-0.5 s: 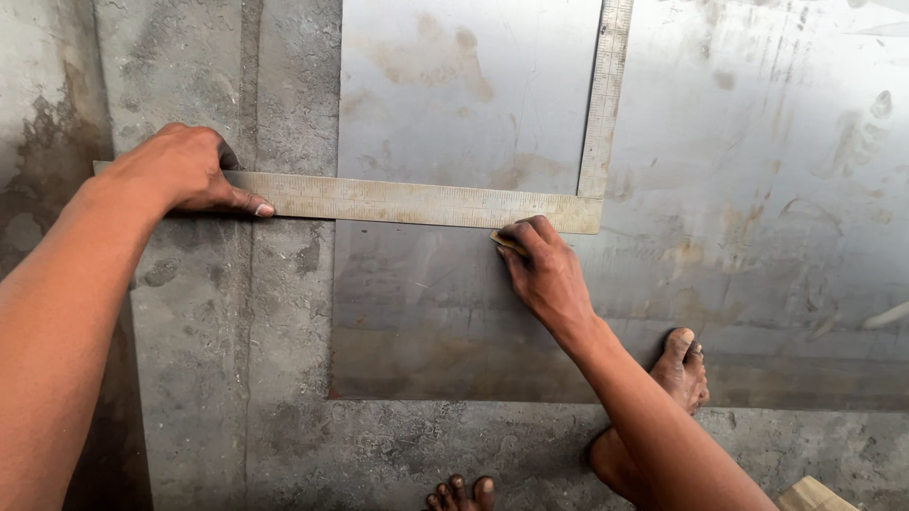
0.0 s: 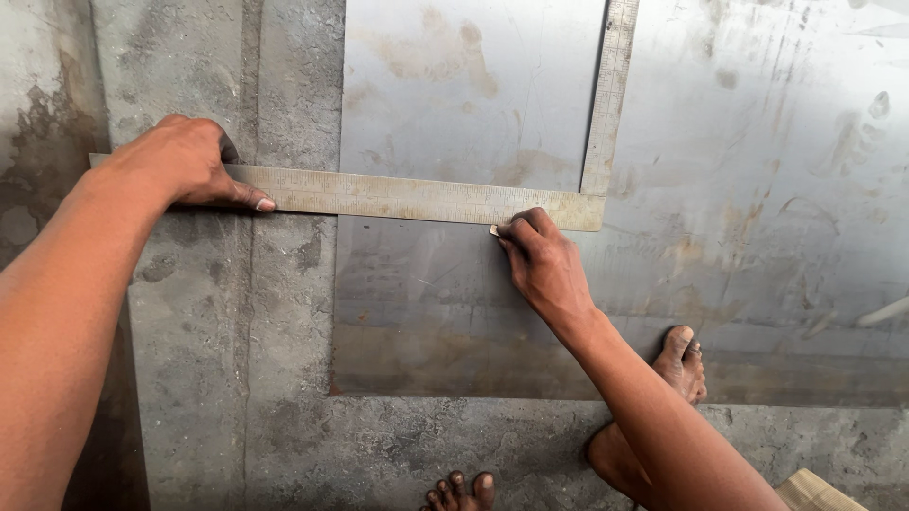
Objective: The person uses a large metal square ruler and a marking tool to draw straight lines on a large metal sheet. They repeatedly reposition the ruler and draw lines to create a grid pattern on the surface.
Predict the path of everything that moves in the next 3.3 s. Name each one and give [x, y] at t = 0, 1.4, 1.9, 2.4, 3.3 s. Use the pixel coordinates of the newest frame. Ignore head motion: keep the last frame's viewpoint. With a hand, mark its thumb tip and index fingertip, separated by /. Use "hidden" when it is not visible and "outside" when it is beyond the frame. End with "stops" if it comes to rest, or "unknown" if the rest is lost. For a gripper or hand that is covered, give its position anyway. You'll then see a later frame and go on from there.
small yellowish marking tool: [500, 234] [500, 227] [483, 234] [473, 231] [471, 227]
right hand: [504, 240]/[505, 233] [505, 241]/[509, 237] [485, 246]/[485, 232] [475, 237]/[474, 227] [473, 235]/[474, 225]

